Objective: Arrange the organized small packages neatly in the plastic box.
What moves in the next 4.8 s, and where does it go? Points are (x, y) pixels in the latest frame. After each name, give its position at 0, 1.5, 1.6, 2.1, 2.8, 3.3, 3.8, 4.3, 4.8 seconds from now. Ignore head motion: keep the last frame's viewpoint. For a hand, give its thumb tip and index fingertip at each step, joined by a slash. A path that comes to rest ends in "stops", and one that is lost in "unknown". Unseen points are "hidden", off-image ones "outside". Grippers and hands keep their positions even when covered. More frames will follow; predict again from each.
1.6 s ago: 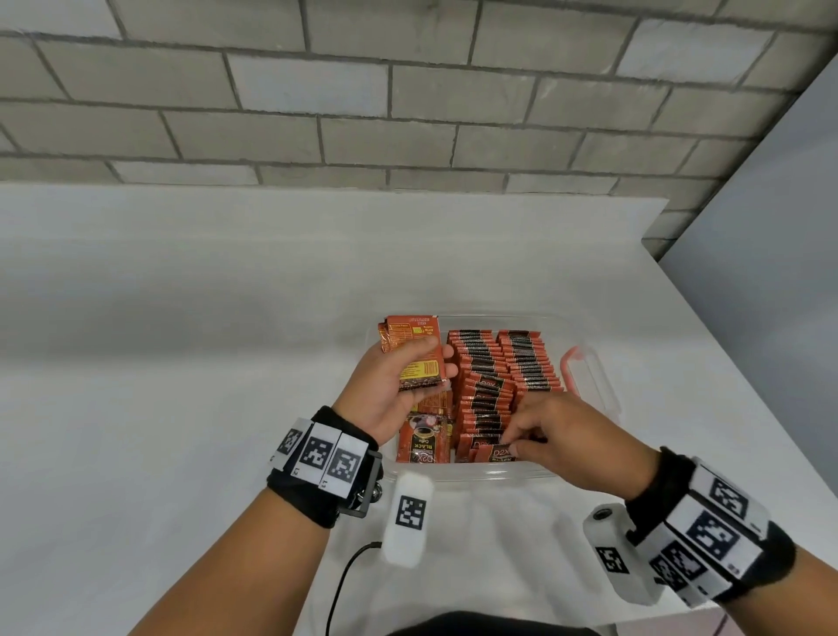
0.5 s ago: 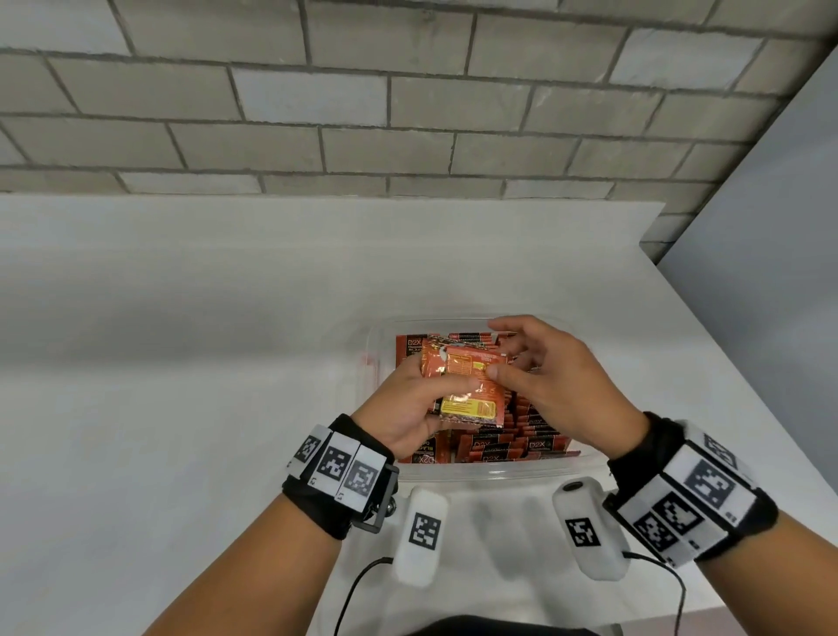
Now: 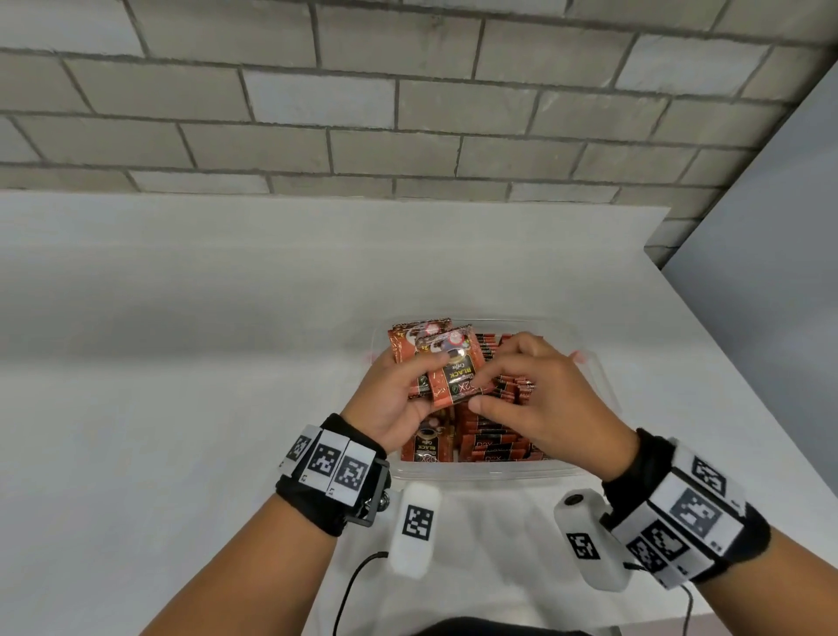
stack of orange coffee sachets: (422, 349) (406, 366) (406, 366) (406, 366) (450, 355) (445, 374) (429, 370) (431, 371) (424, 367)
orange and black coffee sachet: (454, 366) (493, 452) (491, 454) hidden hidden hidden hidden hidden hidden
orange and black coffee sachet: hidden hidden hidden hidden (482, 359) (480, 533) (473, 533) (466, 518) (463, 546)
left hand: (450, 357)/(458, 335) (424, 349)/(432, 348) (425, 351)/(431, 349) (425, 351)/(431, 348) (489, 367)/(493, 350) (476, 380)/(478, 370) (439, 357)/(456, 354) (438, 362)/(456, 362) (435, 353)/(453, 357)
right hand: (470, 406)/(471, 388) (498, 443)/(478, 436) (500, 446)/(490, 445) (504, 445)/(501, 457) (489, 366)/(495, 369) (504, 392)/(492, 380) (488, 539)/(467, 521) (479, 533)/(465, 480) (471, 559)/(493, 526)

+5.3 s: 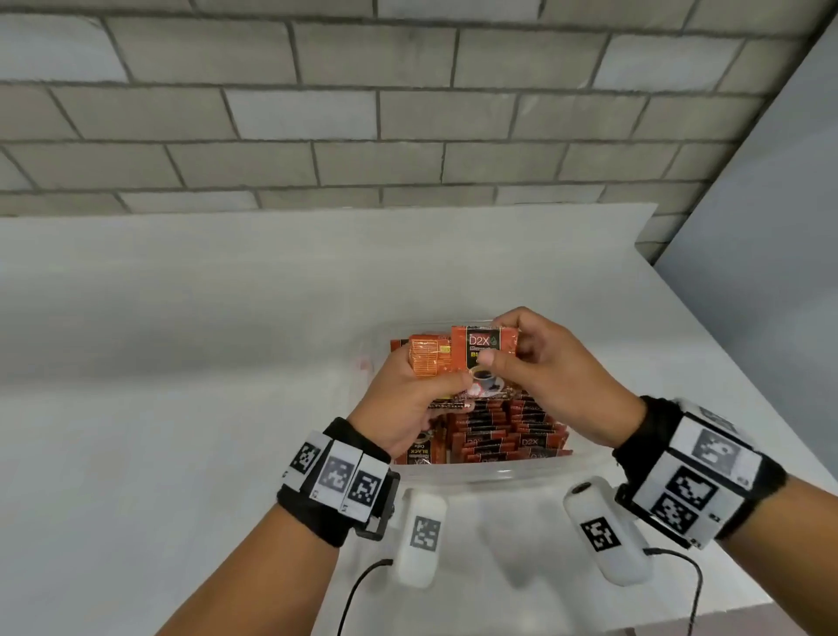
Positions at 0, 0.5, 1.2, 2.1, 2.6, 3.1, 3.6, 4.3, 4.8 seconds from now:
stack of orange coffee sachets: (432, 361) (422, 370) (420, 381) (444, 374) (402, 345) (411, 380) (418, 388) (418, 386) (473, 378)
orange and black coffee sachet: (484, 359) (537, 397) (544, 448) hidden hidden hidden hidden hidden hidden
orange and black coffee sachet: hidden hidden hidden (468, 375) (449, 349) (547, 375) (542, 448) hidden hidden
left hand: (474, 378)/(477, 350) (455, 366)/(455, 356) (446, 366)/(450, 361) (468, 364)/(473, 350) (435, 349)/(441, 328) (435, 351)/(444, 352) (433, 356)/(445, 359) (432, 362)/(444, 359) (475, 370)/(477, 351)
right hand: (478, 355)/(482, 339) (547, 398)/(541, 384) (558, 439)/(551, 448) (480, 360)/(478, 339) (473, 367)/(479, 338) (568, 352)/(559, 356) (559, 444)/(542, 450) (549, 450)/(548, 447) (487, 371)/(491, 358)

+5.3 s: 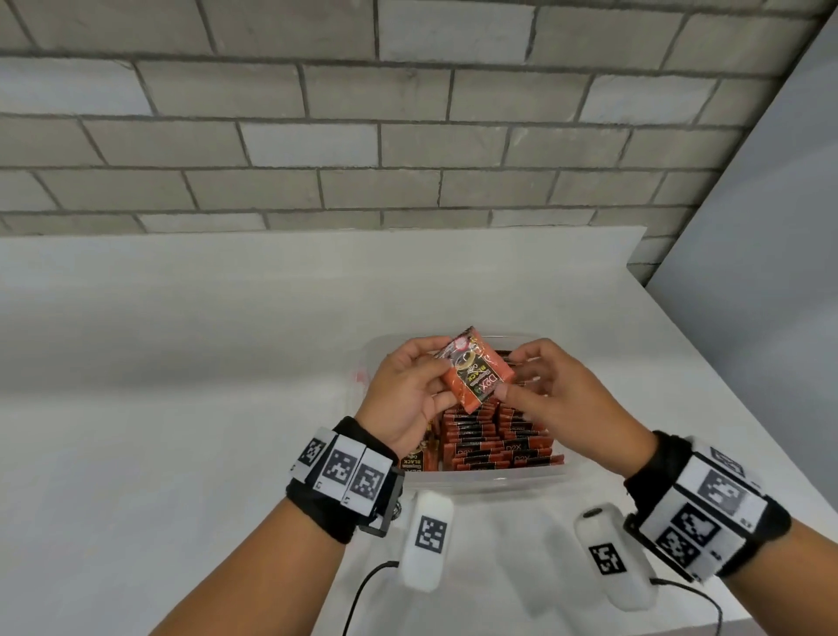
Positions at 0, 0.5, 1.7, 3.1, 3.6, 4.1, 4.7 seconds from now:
stack of orange coffee sachets: (475, 370) (545, 411) hidden hidden hidden hidden hidden
left hand: (450, 361)/(456, 344) (446, 366)/(457, 375) (459, 379)/(465, 382) (463, 359)/(462, 376) (449, 328)/(453, 365) (449, 323)/(458, 363) (346, 383)/(344, 386)
right hand: (491, 388)/(502, 364) (556, 393)/(537, 403) (540, 451)/(535, 457) (511, 356)/(514, 380) (512, 336)/(505, 375) (507, 332)/(498, 365) (417, 398)/(420, 378)

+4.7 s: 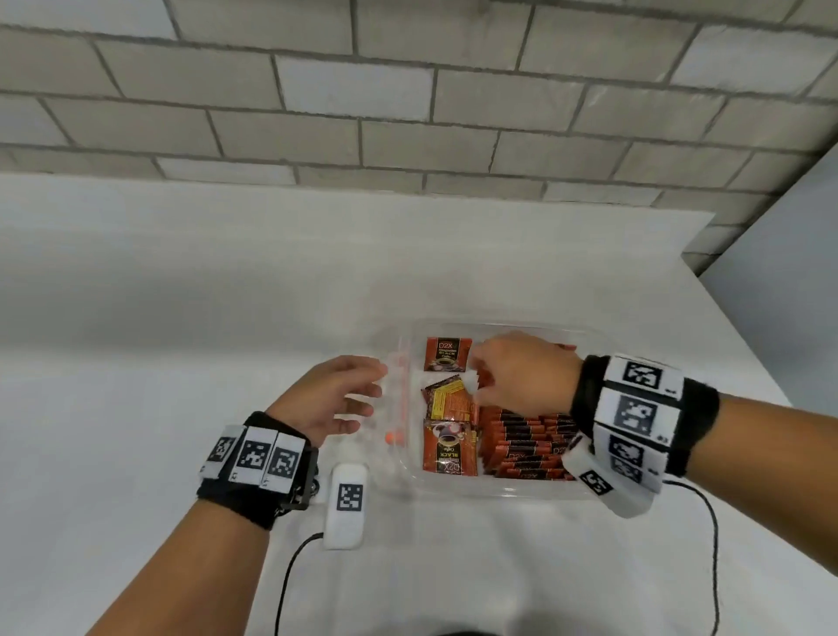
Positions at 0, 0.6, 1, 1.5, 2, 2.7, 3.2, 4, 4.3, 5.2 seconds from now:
bunch of orange and black coffee sachets: (449, 422) (446, 448) (444, 444) (442, 365) (437, 366) (436, 377) (435, 372) (492, 335) (511, 339) (508, 337)
left hand: (389, 370)/(383, 371) (406, 385)/(403, 384) (405, 386)/(400, 383) (405, 386)/(396, 382) (405, 385)/(397, 384) (406, 387)/(398, 382) (406, 387)/(399, 382) (493, 333)/(496, 313) (525, 338)/(541, 334) (515, 350)/(517, 327)
right hand: (467, 394)/(469, 370) (443, 458)/(437, 406) (439, 448)/(424, 422) (455, 359)/(451, 346) (453, 363)/(446, 354) (432, 373)/(426, 354) (445, 359)/(431, 347) (506, 328)/(485, 315) (522, 337)/(527, 288) (547, 328)/(548, 317)

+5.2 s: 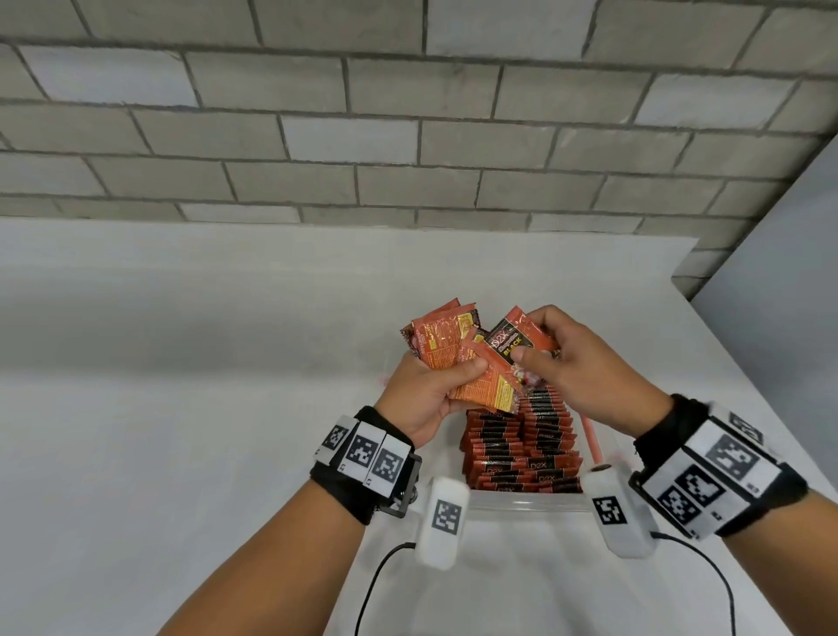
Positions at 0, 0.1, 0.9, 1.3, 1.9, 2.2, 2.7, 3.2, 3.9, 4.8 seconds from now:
bunch of orange and black coffee sachets: (474, 354) (473, 350) (468, 350) (468, 343) (488, 361) (493, 350) (505, 343) (471, 366) (482, 380) (422, 379)
left hand: (484, 367)/(487, 346) (483, 363)/(484, 344) (473, 362)/(474, 330) (475, 361)/(482, 334) (484, 351)/(492, 363) (449, 336)/(475, 347) (478, 340)/(470, 343) (483, 366)/(508, 356) (501, 373)/(508, 366) (433, 357)/(446, 360)
right hand: (510, 346)/(510, 336) (507, 346)/(505, 328) (514, 355)/(510, 343) (510, 344)/(496, 334) (518, 354)/(505, 339) (526, 344)/(511, 329) (513, 339)/(498, 325) (465, 389)/(487, 297) (460, 424)/(464, 323) (586, 435)/(567, 433)

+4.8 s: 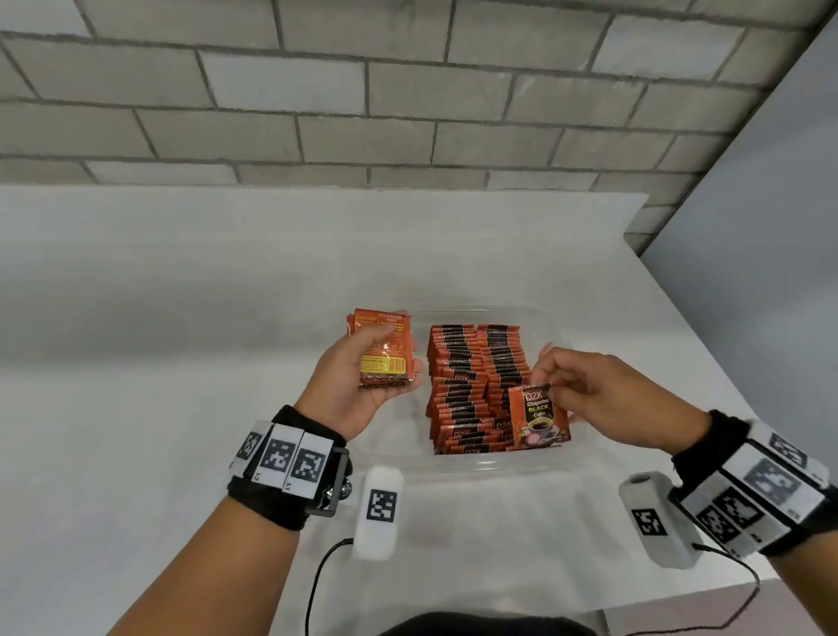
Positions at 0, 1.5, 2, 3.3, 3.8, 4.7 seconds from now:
bunch of orange and black coffee sachets: (382, 348) (397, 373) (443, 373) (401, 331) (389, 344) (391, 346)
orange and black coffee sachet: (538, 416) (519, 436) hidden hidden hidden hidden
orange and black coffee sachet: hidden hidden hidden (474, 343) (481, 431) (466, 444)
left hand: (393, 324)/(408, 326) (413, 359)/(425, 348) (465, 358)/(473, 344) (430, 323)/(429, 302) (405, 322)/(413, 312) (402, 324)/(416, 317)
right hand: (549, 392)/(531, 392) (533, 436)/(532, 439) (473, 368)/(469, 342) (498, 344)/(493, 340) (480, 418)/(464, 423) (474, 448)/(471, 445)

